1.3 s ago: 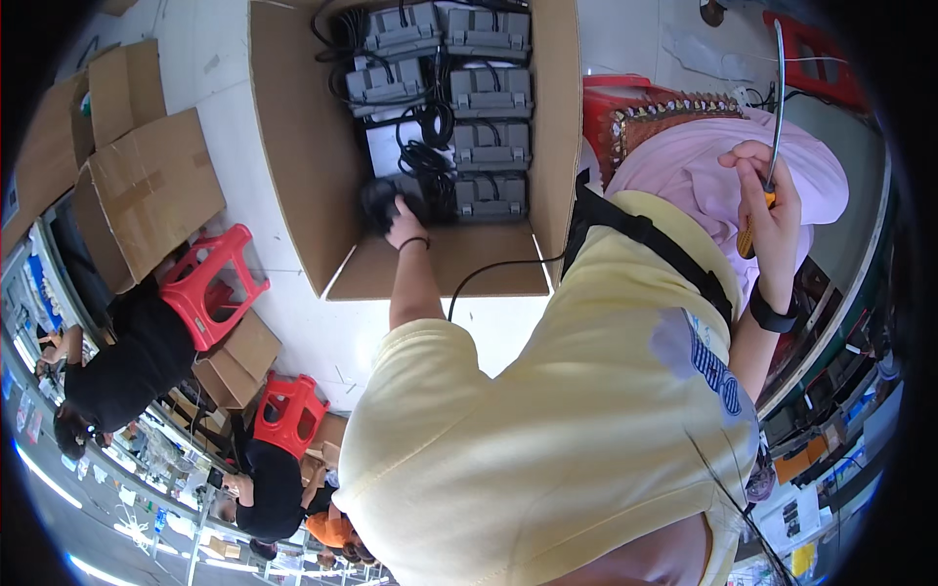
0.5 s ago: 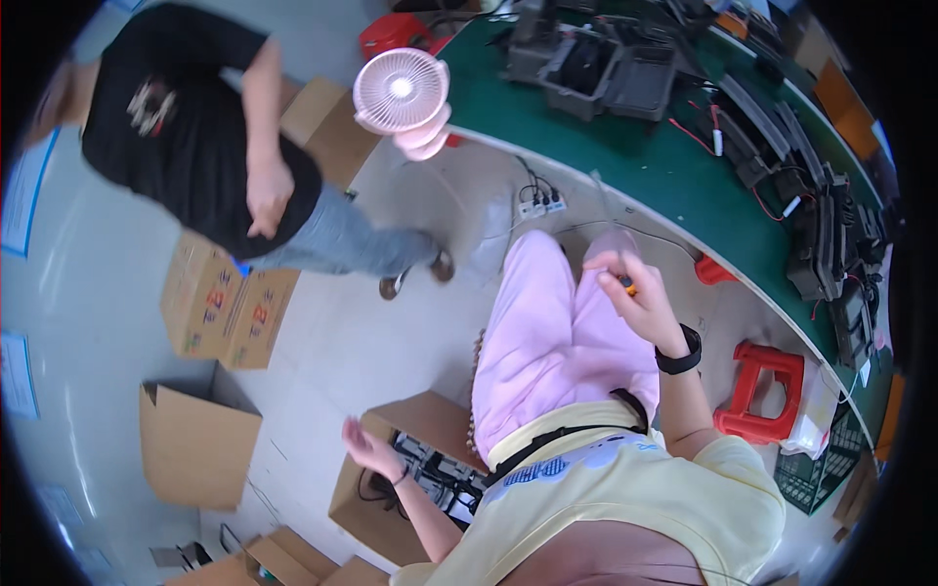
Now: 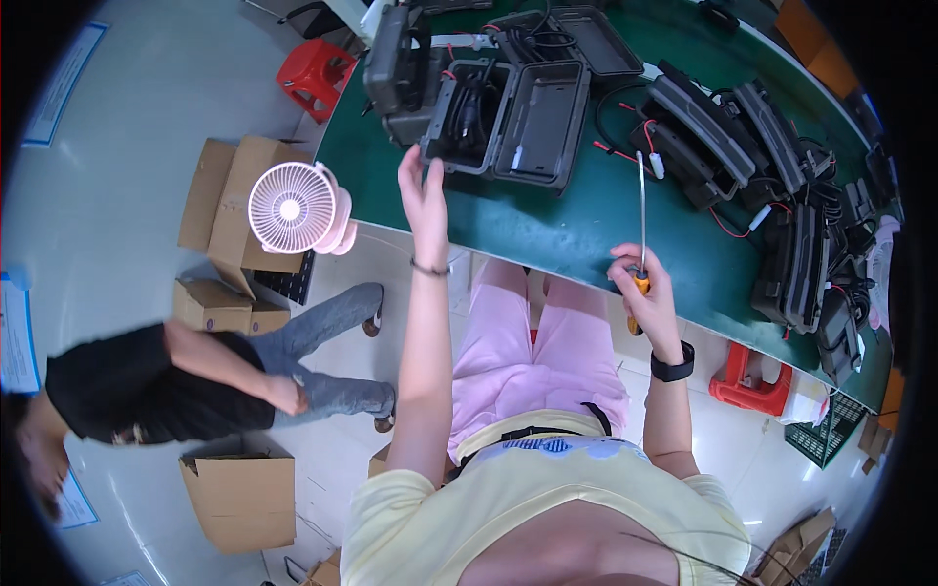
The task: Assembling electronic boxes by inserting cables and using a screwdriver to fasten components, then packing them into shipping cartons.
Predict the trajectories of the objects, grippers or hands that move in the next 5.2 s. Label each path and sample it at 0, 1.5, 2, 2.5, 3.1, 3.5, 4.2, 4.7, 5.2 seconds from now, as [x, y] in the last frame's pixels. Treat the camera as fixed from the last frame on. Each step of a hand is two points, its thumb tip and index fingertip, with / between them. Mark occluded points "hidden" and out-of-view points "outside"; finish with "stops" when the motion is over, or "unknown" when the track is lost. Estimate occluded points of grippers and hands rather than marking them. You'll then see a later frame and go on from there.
orange-handled screwdriver: [642, 261] [664, 286] [668, 283] [672, 282] [684, 281] [677, 275] [673, 274] [671, 272] [657, 267]
gray hinged electronics box: [506, 122] [591, 243] [588, 241] [592, 237] [612, 230] [605, 230] [601, 233] [597, 231] [581, 231]
left hand: [436, 162]/[415, 145] [487, 258]/[501, 248] [495, 269]/[505, 267] [511, 266]/[499, 245] [545, 223]/[554, 185] [557, 221]/[560, 181] [538, 233]/[536, 213] [539, 266]/[556, 233] [513, 269]/[537, 242]
right hand: [615, 270]/[615, 252] [635, 288]/[653, 257] [633, 286]/[654, 259] [640, 277]/[662, 250] [649, 278]/[672, 252] [644, 277]/[664, 249] [647, 275]/[663, 245] [645, 272]/[662, 241] [627, 274]/[660, 229]

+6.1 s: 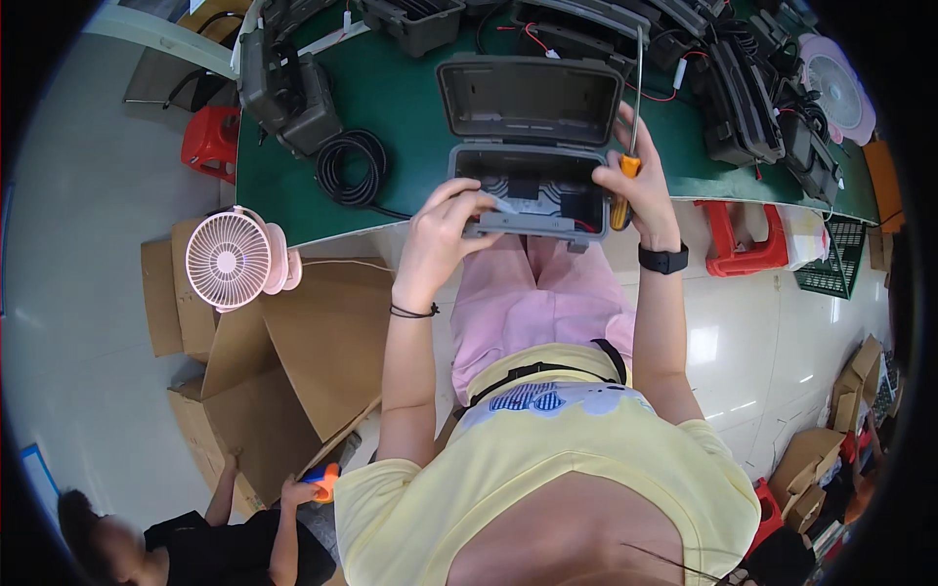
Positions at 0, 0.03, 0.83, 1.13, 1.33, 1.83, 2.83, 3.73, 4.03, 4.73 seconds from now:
orange-handled screwdriver: [633, 148] [632, 144] [626, 121] [627, 119] [627, 117] [660, 132] [594, 124] [584, 102] [548, 181] [537, 208]
gray hinged electronics box: [528, 168] [527, 165] [520, 155] [519, 152] [520, 148] [528, 128] [486, 144] [496, 114] [491, 114] [487, 114]
left hand: [485, 235]/[486, 201] [486, 230]/[485, 195] [499, 192]/[446, 178] [497, 195]/[455, 174] [479, 180]/[466, 178] [480, 135]/[437, 94] [453, 164]/[400, 139] [500, 114]/[461, 49] [459, 93]/[448, 75] [429, 102]/[448, 81]
right hand: [596, 164]/[618, 103] [598, 156]/[617, 100] [582, 123]/[596, 117] [586, 115]/[596, 115] [585, 111]/[595, 111] [620, 112]/[625, 113] [550, 126]/[550, 118] [563, 106]/[569, 86] [563, 200]/[553, 179] [541, 219]/[520, 202]

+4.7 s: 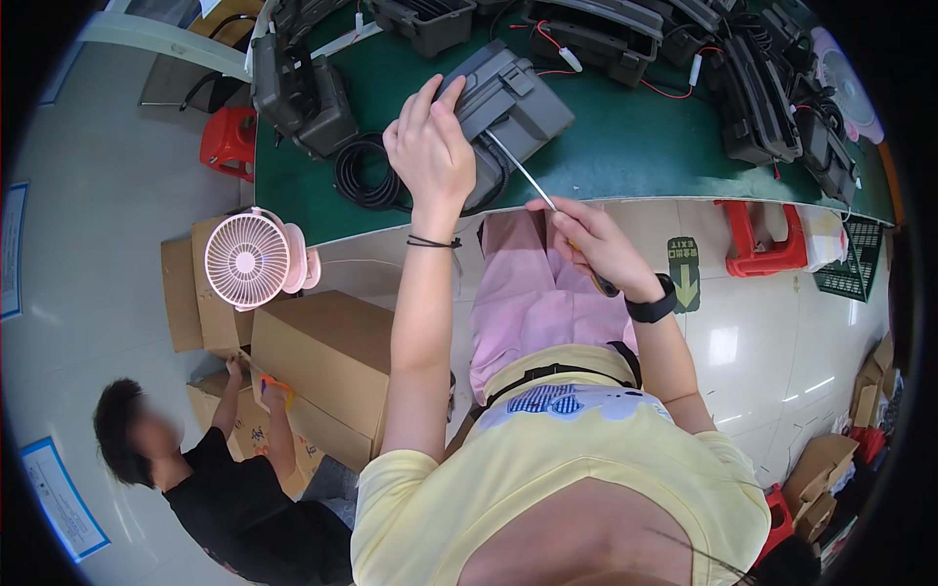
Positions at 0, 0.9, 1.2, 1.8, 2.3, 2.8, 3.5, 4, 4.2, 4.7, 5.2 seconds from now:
orange-handled screwdriver: [554, 208] [524, 232] [516, 262] [514, 254] [525, 240] [517, 246] [718, 137] [786, 102] [812, 98] [769, 44] [686, 85]
gray hinged electronics box: [501, 114] [487, 121] [475, 134] [471, 137] [473, 135] [471, 137] [463, 140] [518, 136] [508, 129] [496, 113] [585, 121]
white cloth: hidden hidden hidden hidden hidden hidden [770, 74] [770, 74] [783, 70] [710, 76] [724, 69]
left hand: [442, 103]/[462, 81] [414, 135]/[435, 100] [383, 165]/[415, 121] [377, 161]/[406, 121] [389, 161]/[408, 122] [396, 167]/[407, 126] [384, 177]/[396, 132] [442, 151]/[449, 112] [441, 142]/[446, 109] [440, 112]/[437, 93] [551, 99]/[526, 69]
right hand: [558, 219]/[536, 203] [527, 244]/[509, 226] [515, 262]/[485, 268] [510, 259]/[490, 252] [533, 256]/[527, 229] [528, 265]/[517, 238] [681, 252]/[655, 245] [772, 83]/[766, 95] [811, 72]/[797, 65] [719, 35]/[724, 17] [680, 95]/[681, 75]

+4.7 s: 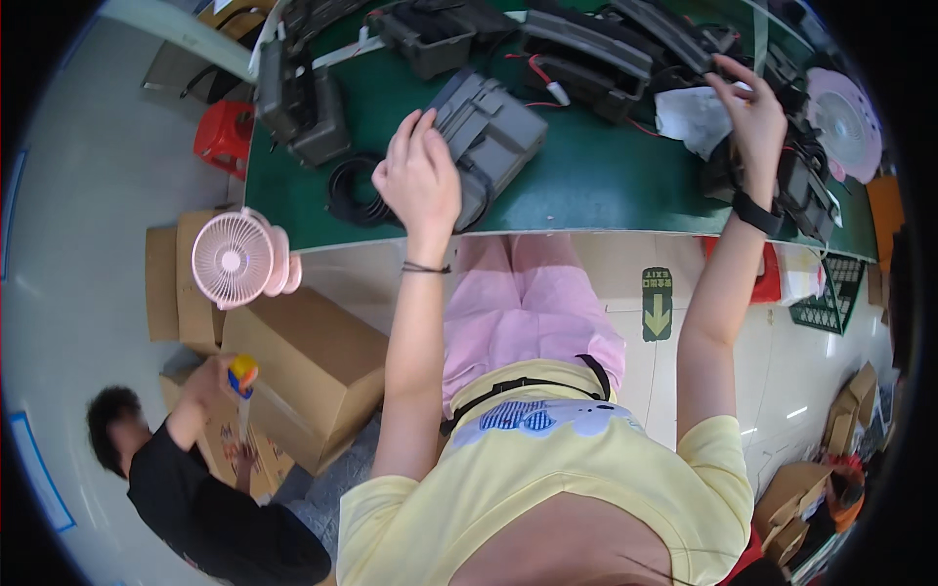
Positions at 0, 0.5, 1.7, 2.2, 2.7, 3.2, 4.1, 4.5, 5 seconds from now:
orange-handled screwdriver: [758, 88] [672, 123] [629, 160] [704, 168] [655, 187] [661, 176] [712, 208] [697, 221] [695, 241]
gray hinged electronics box: [484, 141] [572, 154] [617, 145] [635, 155] [632, 149] [629, 150] [620, 143] [619, 143] [626, 149]
white cloth: [695, 117] [711, 110] [699, 133] [715, 133] [701, 140] [699, 142] [707, 140] stops
left hand: [431, 135]/[430, 116] [537, 132]/[517, 101] [588, 162]/[603, 156] [598, 174]/[620, 170] [600, 167]/[620, 168] [610, 170]/[622, 164] [616, 201]/[626, 176] [621, 209]/[629, 189] [625, 222]/[625, 219]
right hand: [709, 78]/[717, 60] [665, 133]/[668, 113] [635, 172]/[630, 163] [688, 176]/[681, 164] [660, 192]/[645, 170] [651, 186]/[644, 172] [718, 220]/[714, 200] [702, 232]/[699, 212] [707, 259]/[700, 233]

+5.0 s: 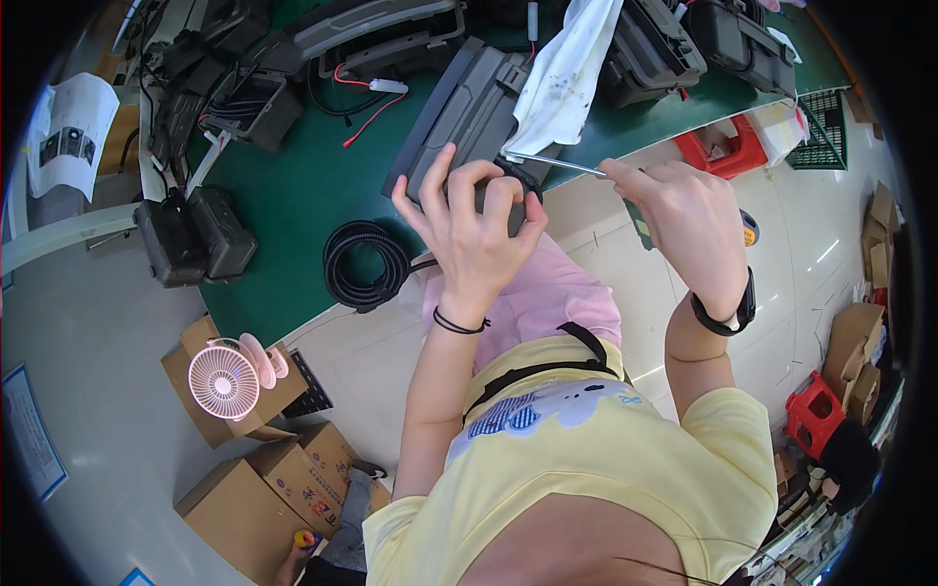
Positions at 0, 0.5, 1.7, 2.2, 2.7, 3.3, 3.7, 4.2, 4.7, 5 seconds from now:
orange-handled screwdriver: [616, 177] [622, 175] [649, 124] [506, 146] [496, 153] [479, 164] [483, 195] [388, 221] [386, 258] [363, 228]
gray hinged electronics box: [469, 125] [470, 130] [410, 174] [399, 224] [381, 234] [368, 243] [341, 266] stops
coiled black cable: [365, 265] [365, 265] [365, 265] [336, 281] [278, 310] [292, 332] [296, 268] [298, 263] [295, 269] [299, 262]
left hand: [521, 197]/[512, 200] [519, 197]/[513, 205] [434, 237]/[444, 238] [406, 282]/[377, 283] [333, 310]/[307, 307] [305, 332]/[296, 331] [383, 281]/[342, 257] [372, 266]/[350, 262] [376, 268]/[352, 264] [381, 266]/[347, 252]
right hand: [640, 193]/[619, 166] [641, 188]/[625, 166] [648, 139]/[630, 117] [479, 158]/[460, 107] [460, 146]/[450, 122] [440, 165]/[432, 143] [422, 206]/[424, 161] [387, 244]/[376, 229] [380, 267]/[366, 241] [387, 258]/[382, 223]

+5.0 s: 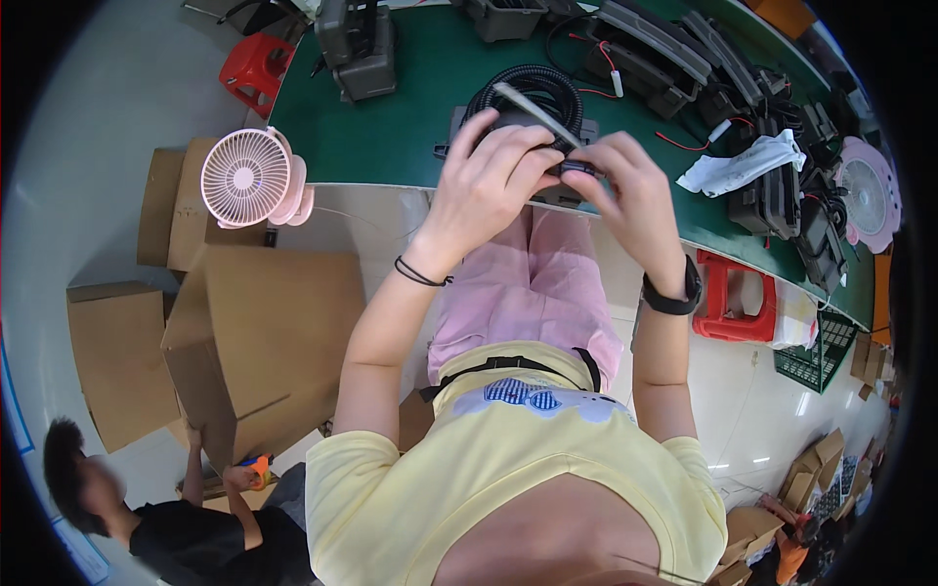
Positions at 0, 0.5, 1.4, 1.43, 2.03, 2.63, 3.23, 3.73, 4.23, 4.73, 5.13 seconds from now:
orange-handled screwdriver: [572, 142] [606, 158] [434, 144] [436, 143] [419, 92] [443, 109] [473, 139] [444, 160] [457, 165] [463, 171] [473, 178]
gray hinged electronics box: [525, 151] [509, 167] [364, 423] [366, 437] [474, 532] [485, 502] [491, 485] stops
coiled black cable: [523, 114] [397, 245] [472, 467] [473, 471] [490, 515] [501, 499] [505, 474] [504, 491] [499, 490] [495, 489] [481, 462]
left hand: [549, 180]/[556, 145] [413, 245]/[407, 235] [402, 464]/[376, 419] [402, 470]/[378, 433] [468, 532]/[481, 526] [473, 486]/[500, 486] [477, 483]/[506, 477] [477, 482]/[506, 484] [479, 474]/[504, 485] [499, 464]/[494, 482] [484, 442]/[480, 456]
right hand: [571, 176]/[585, 152] [575, 162]/[568, 125] [431, 184]/[420, 157] [425, 182]/[414, 151] [434, 110]/[412, 95] [451, 128]/[450, 119] [467, 158]/[466, 148] [444, 174]/[440, 167] [449, 181]/[449, 171] [465, 184]/[462, 177] [475, 191]/[470, 187]

